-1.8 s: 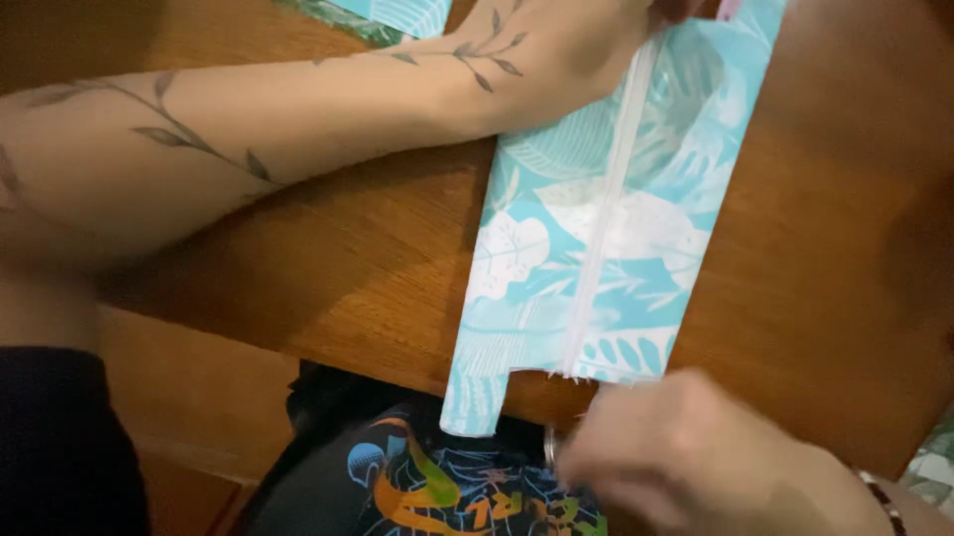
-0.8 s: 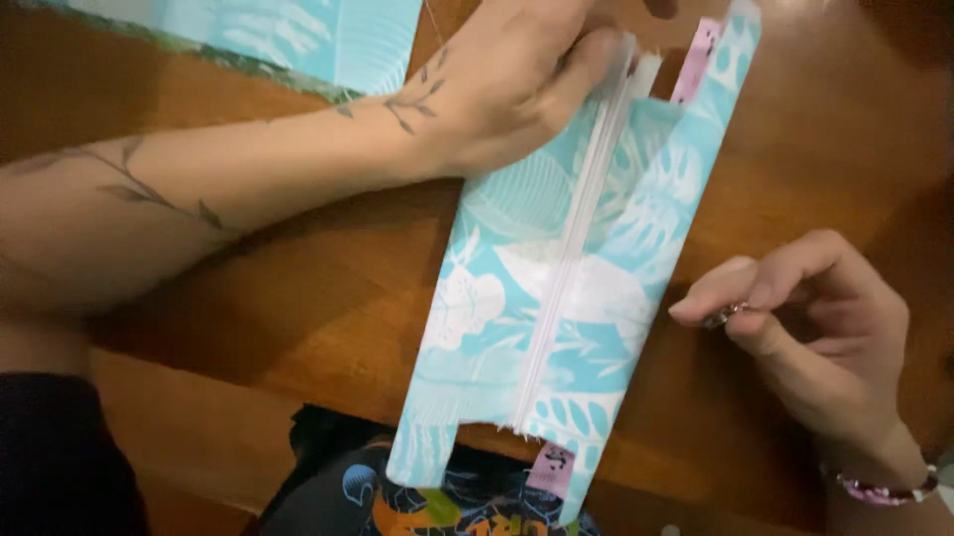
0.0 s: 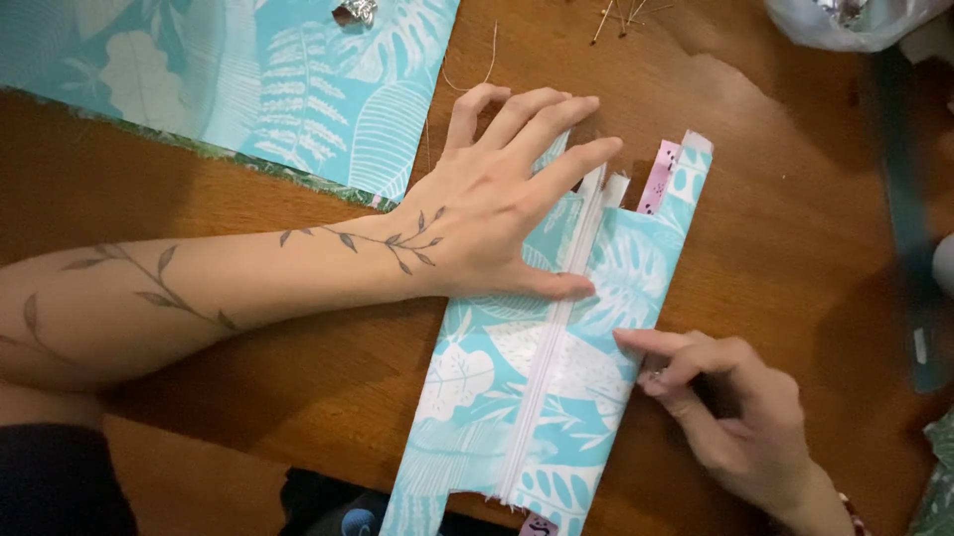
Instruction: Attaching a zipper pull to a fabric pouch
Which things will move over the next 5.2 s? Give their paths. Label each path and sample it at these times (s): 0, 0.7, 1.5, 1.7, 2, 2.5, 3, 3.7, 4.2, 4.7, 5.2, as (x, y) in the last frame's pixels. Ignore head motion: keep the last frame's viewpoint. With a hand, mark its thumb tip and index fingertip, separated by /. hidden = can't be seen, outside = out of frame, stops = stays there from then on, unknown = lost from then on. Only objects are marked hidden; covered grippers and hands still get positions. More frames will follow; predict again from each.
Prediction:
turquoise leaf-print fabric pouch: (549, 339) (554, 340) (552, 336) (554, 336) (550, 337) (552, 334) (550, 347) (555, 374) (545, 380) (545, 408) (541, 414)
metal zipper pull: (654, 375) (642, 387) (645, 376) (643, 376) (642, 374) (642, 374) (642, 376) (686, 378) (679, 301) (671, 215) (682, 245)
right hand: (657, 385)/(671, 386) (645, 384)/(642, 384) (651, 358)/(653, 378) (648, 356)/(652, 376) (644, 356)/(650, 374) (649, 360)/(652, 373) (650, 371)/(649, 376) (687, 382)/(698, 389) (677, 279)/(682, 261) (680, 203)/(704, 206) (695, 215)/(714, 210)

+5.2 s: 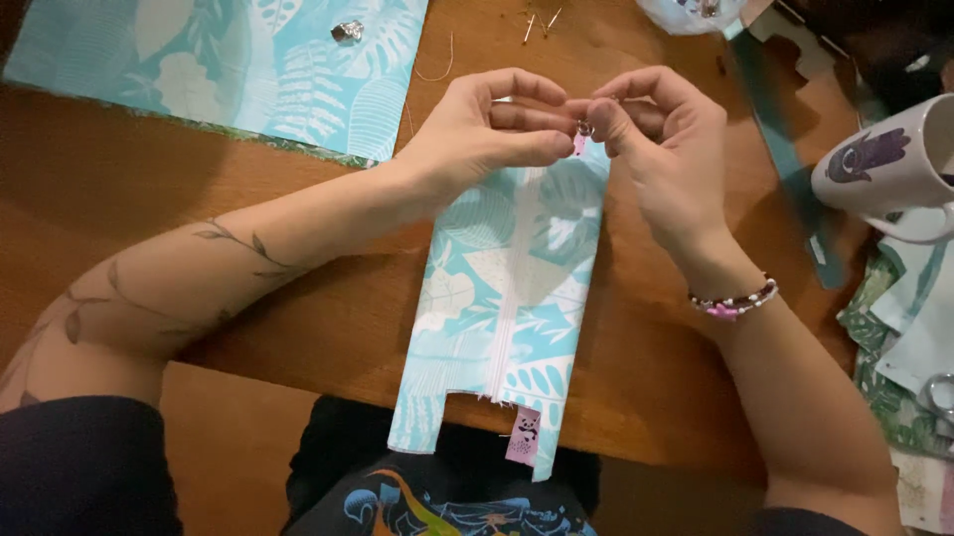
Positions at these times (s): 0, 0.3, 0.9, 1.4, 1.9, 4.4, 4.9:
metal zipper pull: (584, 130) (573, 134) (555, 133) (568, 125) hidden (564, 150) (567, 134)
left hand: (569, 148)/(565, 107) (565, 155)/(558, 107) (552, 149)/(533, 111) (568, 132)/(526, 106) (568, 135)/(515, 90) unknown
right hand: (585, 102)/(601, 105) (577, 108)/(591, 110) (557, 129)/(563, 132) (565, 132)/(560, 118) (573, 117)/(577, 114) (572, 130)/(585, 141) (578, 121)/(587, 118)

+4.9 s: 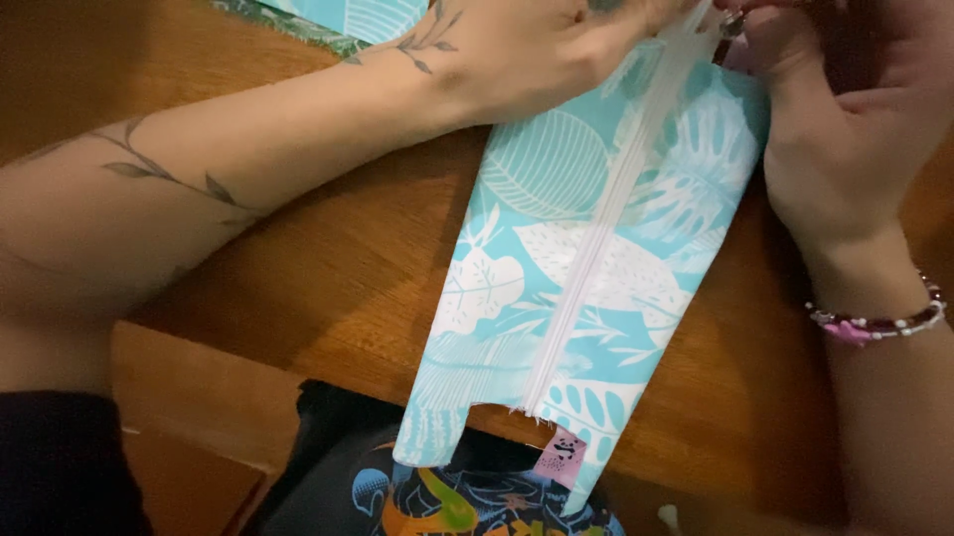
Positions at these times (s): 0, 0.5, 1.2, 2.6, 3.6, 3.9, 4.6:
metal zipper pull: (732, 24) (727, 21) (726, 35) (695, 13) (700, 21) (694, 25) outside
right hand: outside outside (742, 4)/outside outside (738, 5)/outside (738, 11)/outside outside

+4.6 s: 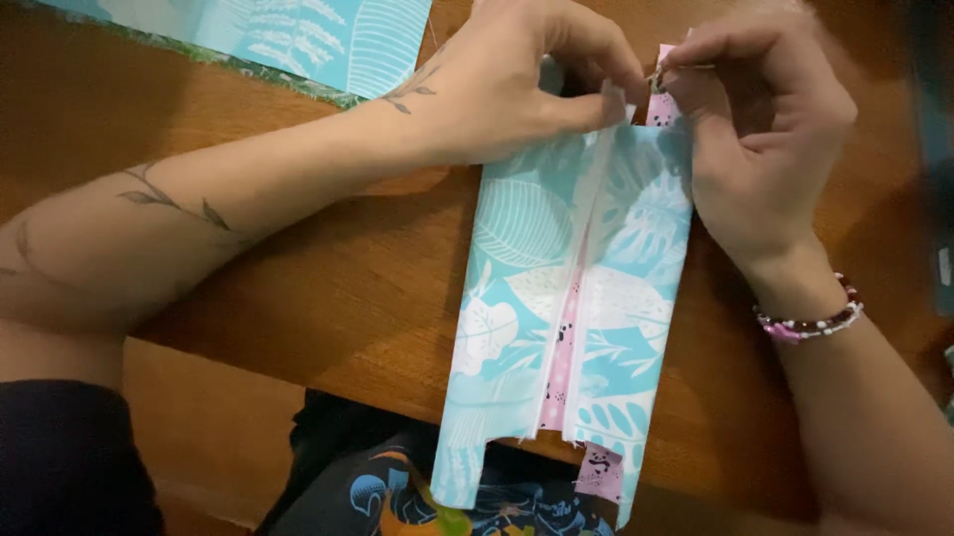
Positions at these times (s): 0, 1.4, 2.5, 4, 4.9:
metal zipper pull: (659, 77) (620, 111) (617, 105) (613, 100) hidden
left hand: (615, 104)/(638, 108) (603, 131)/(592, 64) (616, 116)/(605, 58) (609, 66)/(610, 80) (614, 82)/(622, 89)
right hand: (682, 54)/(685, 56) (643, 86)/(639, 84) (633, 89)/(628, 92) (630, 88)/(618, 106) (626, 91)/(610, 105)

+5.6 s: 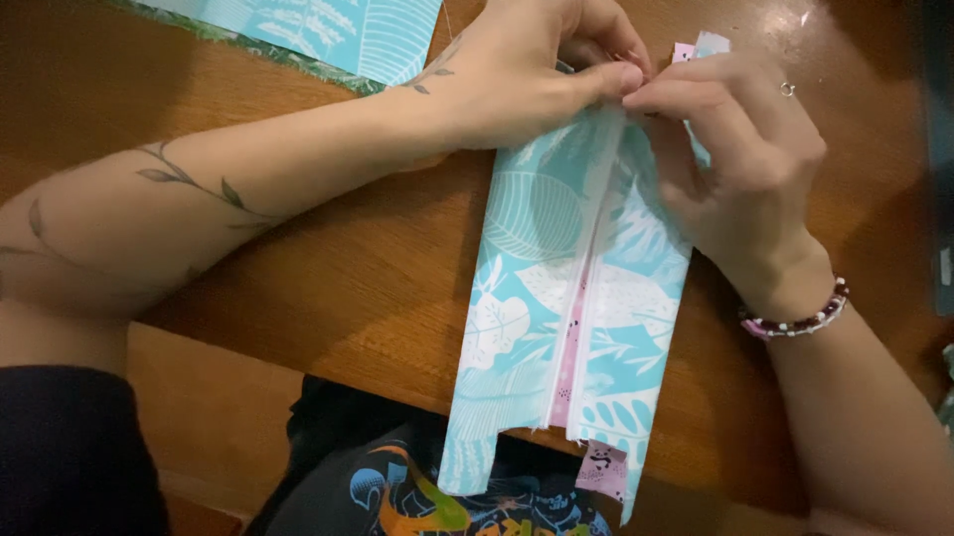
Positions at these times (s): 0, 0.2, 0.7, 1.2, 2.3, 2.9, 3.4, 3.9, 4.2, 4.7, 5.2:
metal zipper pull: hidden (637, 97) (628, 105) (617, 116) (626, 123) (628, 133) (627, 134) (622, 141) (619, 146) (615, 157) (611, 165)
left hand: (634, 73)/(645, 82) (640, 71)/(646, 86) (636, 76)/(646, 83) (641, 80)/(650, 87) (654, 92)/(664, 88) (654, 97)/(658, 102) (652, 95)/(655, 98) (648, 102)/(648, 98) (652, 106)/(647, 104) (657, 122)/(654, 117) (649, 134)/(654, 128)
right hand: (648, 83)/(635, 95) (654, 79)/(653, 85) (643, 93)/(646, 94) (643, 146)/(668, 93) (659, 133)/(695, 87) (662, 137)/(680, 70) (648, 152)/(654, 135) (644, 157)/(645, 165) (638, 161)/(642, 167) (626, 177)/(631, 176) (627, 185)/(607, 156)

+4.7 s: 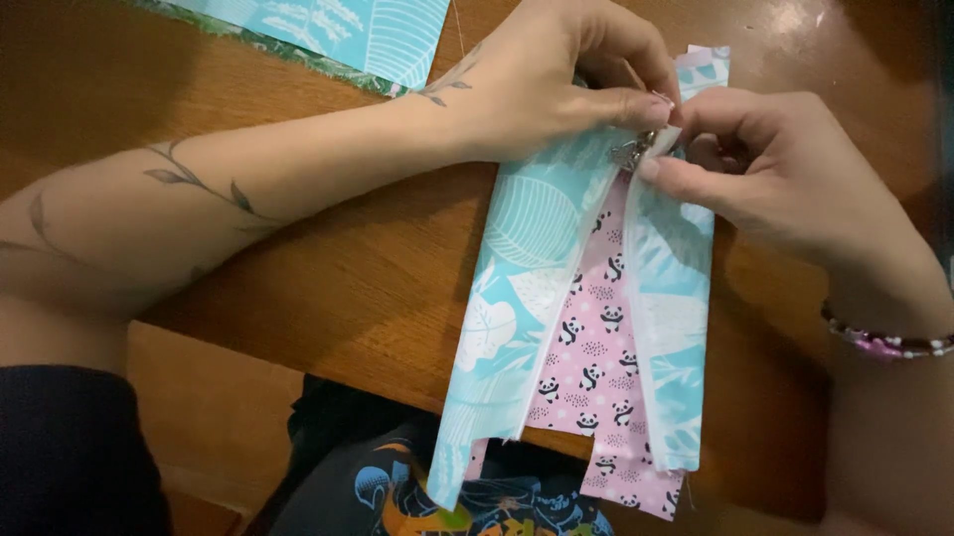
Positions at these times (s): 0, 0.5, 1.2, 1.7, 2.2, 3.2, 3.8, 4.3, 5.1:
left hand: (677, 116)/(674, 111) (668, 129)/(673, 122) (675, 119)/(674, 113) (668, 120)/(664, 118) (669, 116)/(665, 110) (677, 90)/(656, 127) (680, 103)/(674, 111) (679, 100)/(675, 107) (664, 93)/(649, 114)
right hand: (642, 174)/(647, 172) (643, 181)/(623, 151) (646, 172)/(650, 149) (659, 164)/(722, 110) (666, 143)/(753, 116) (684, 129)/(708, 91) (652, 166)/(710, 94) (651, 165)/(709, 94) (649, 155)/(700, 100)

